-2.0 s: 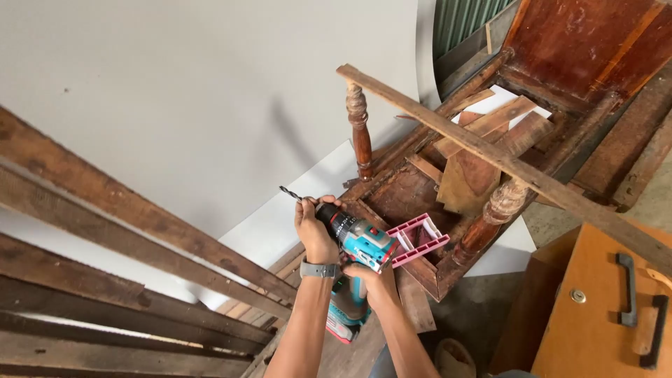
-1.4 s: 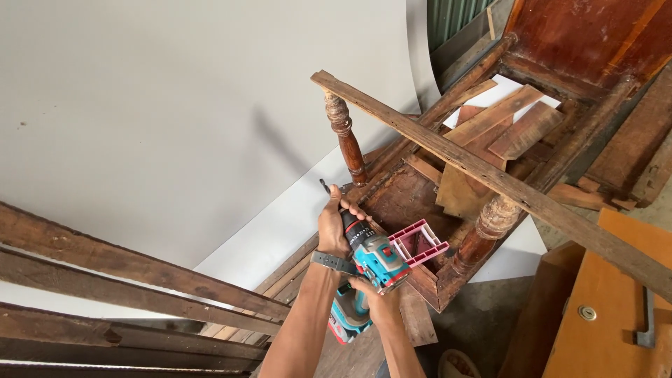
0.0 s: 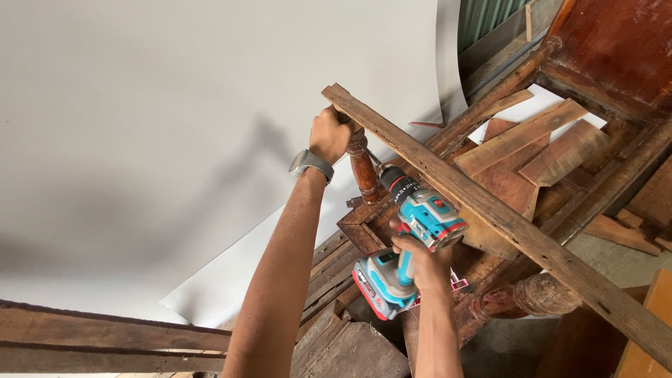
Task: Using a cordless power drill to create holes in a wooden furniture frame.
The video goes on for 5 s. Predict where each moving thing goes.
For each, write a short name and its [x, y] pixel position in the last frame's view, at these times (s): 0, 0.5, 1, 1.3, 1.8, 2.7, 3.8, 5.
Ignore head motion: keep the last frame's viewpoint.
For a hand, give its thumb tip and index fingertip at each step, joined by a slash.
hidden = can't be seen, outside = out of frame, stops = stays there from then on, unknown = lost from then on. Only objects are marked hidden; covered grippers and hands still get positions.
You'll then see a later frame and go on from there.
left hand: [352, 125]/[351, 120] [352, 124]/[351, 121] [351, 126]/[350, 124] [349, 127]/[349, 126] [350, 123]/[351, 120] [348, 125]/[349, 123] [350, 125]/[348, 120] [364, 125]/[328, 119]
right hand: [389, 237]/[405, 235] [398, 223]/[398, 220] [390, 237]/[402, 231] [401, 218]/[408, 223] [405, 233]/[408, 225] [404, 226]/[409, 224] [398, 239]/[407, 230] [392, 251]/[422, 219]

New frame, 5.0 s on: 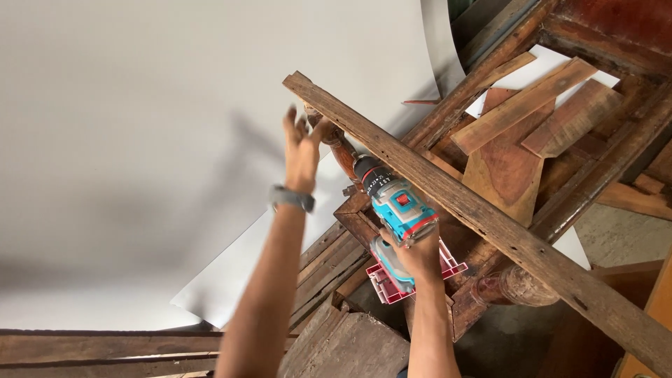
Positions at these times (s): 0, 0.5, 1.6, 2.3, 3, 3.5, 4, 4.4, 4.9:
teal cordless power drill: [401, 216] [427, 200] [392, 218] [391, 214] [401, 221] [414, 212] [405, 210] [406, 222] [408, 214]
left hand: [327, 115]/[295, 111] [311, 114]/[312, 115] [313, 112]/[314, 112] [313, 112]/[315, 111] [311, 112]/[313, 113] [312, 111]/[312, 112] [324, 141]/[320, 147] [346, 130]/[367, 144] [349, 127]/[368, 144]
right hand: [376, 242]/[406, 207] [399, 212]/[405, 216] [376, 236]/[392, 197] [374, 240]/[397, 222] [374, 230]/[381, 219] [397, 233]/[390, 227] [379, 223]/[385, 226] [372, 224]/[383, 228] [377, 221]/[383, 229]

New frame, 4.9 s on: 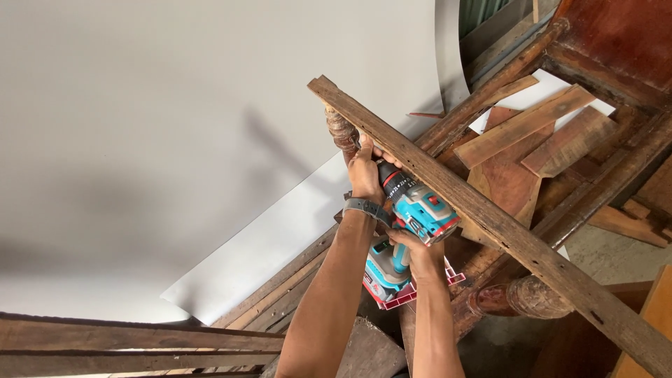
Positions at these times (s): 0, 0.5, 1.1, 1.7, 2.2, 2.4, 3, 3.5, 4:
teal cordless power drill: [418, 222] [413, 221] [414, 220] [413, 221] [407, 222] [406, 222] [419, 213] [407, 225] [400, 219]
left hand: [367, 132]/[384, 151] [414, 162]/[406, 160] [402, 162]/[405, 164] [344, 118]/[331, 117] stops
right hand: [386, 226]/[392, 234] [385, 227]/[393, 237] [384, 228]/[387, 232] [384, 237]/[386, 225] [377, 233]/[388, 223] [376, 235]/[387, 225] [392, 228]/[399, 216] [376, 236]/[388, 226] [379, 238]/[381, 227]

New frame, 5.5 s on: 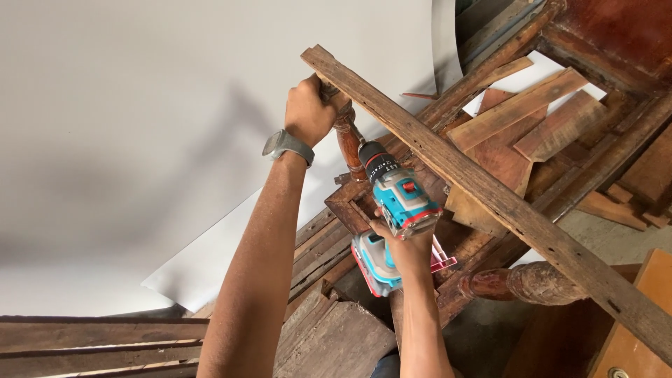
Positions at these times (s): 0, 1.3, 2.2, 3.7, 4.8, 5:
teal cordless power drill: [400, 211] [397, 218] [427, 199] [394, 222] [406, 205] [415, 201]
left hand: [350, 96]/[331, 91] [345, 97]/[331, 94] [342, 96]/[331, 98] [347, 95]/[331, 92] [336, 100]/[327, 98] [337, 99]/[326, 98]
right hand: [370, 223]/[380, 215] [364, 224]/[376, 218] [403, 208]/[407, 192] [363, 227]/[376, 217] [378, 220]/[388, 210] [389, 212]/[403, 208]

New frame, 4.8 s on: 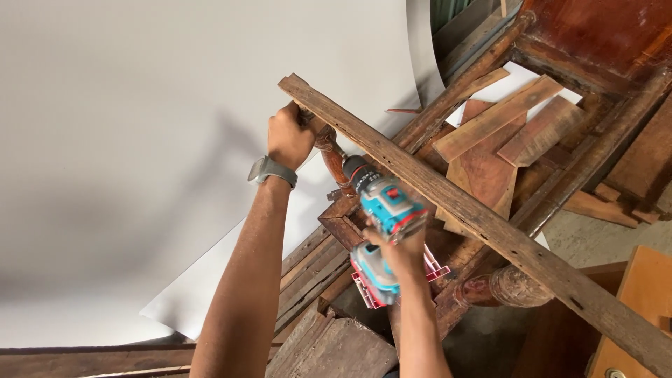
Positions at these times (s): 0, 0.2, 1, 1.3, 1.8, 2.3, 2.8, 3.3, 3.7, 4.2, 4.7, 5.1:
teal cordless power drill: [388, 216] [397, 212] [389, 226] [390, 212] [403, 214] [385, 211] [410, 206] [383, 223] [414, 201] [382, 230] [412, 202] [391, 222]
right hand: [364, 232]/[372, 222] [373, 225]/[385, 220] [360, 235]/[372, 226] [366, 237]/[384, 217] [371, 230]/[383, 215] [374, 245]/[385, 215] [391, 218]/[393, 197] [357, 239]/[387, 216] [394, 210]/[398, 201] [356, 238]/[369, 219] [386, 208]/[395, 211] [357, 234]/[369, 229]

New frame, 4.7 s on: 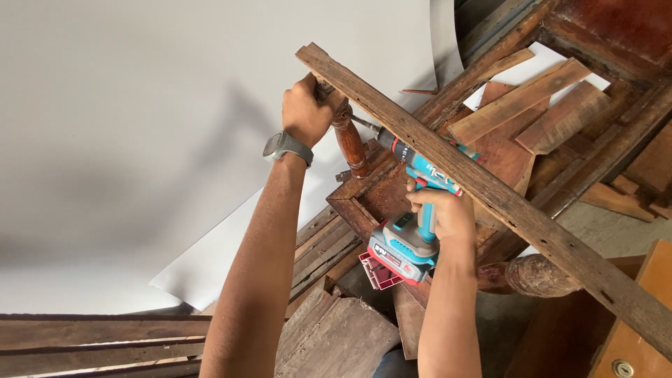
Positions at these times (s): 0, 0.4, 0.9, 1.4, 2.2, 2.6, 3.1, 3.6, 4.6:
teal cordless power drill: [429, 185] [406, 205] [420, 188] [389, 204] [414, 187] [402, 208] [423, 187] [422, 242] [391, 276]
left hand: [340, 95]/[327, 91] [336, 96]/[324, 94] [333, 96]/[325, 97] [334, 96]/[323, 98] [336, 97]/[327, 99] [336, 95]/[327, 97] [338, 96]/[329, 95] [337, 94]/[334, 93] [348, 113]/[332, 128]
right hand: [403, 191]/[411, 194] [371, 216]/[382, 211] [402, 198]/[407, 190] [376, 211]/[397, 193] [395, 200]/[399, 186] [376, 214]/[385, 202] [402, 196]/[408, 186] [389, 247]/[400, 228] [364, 274]/[377, 265]

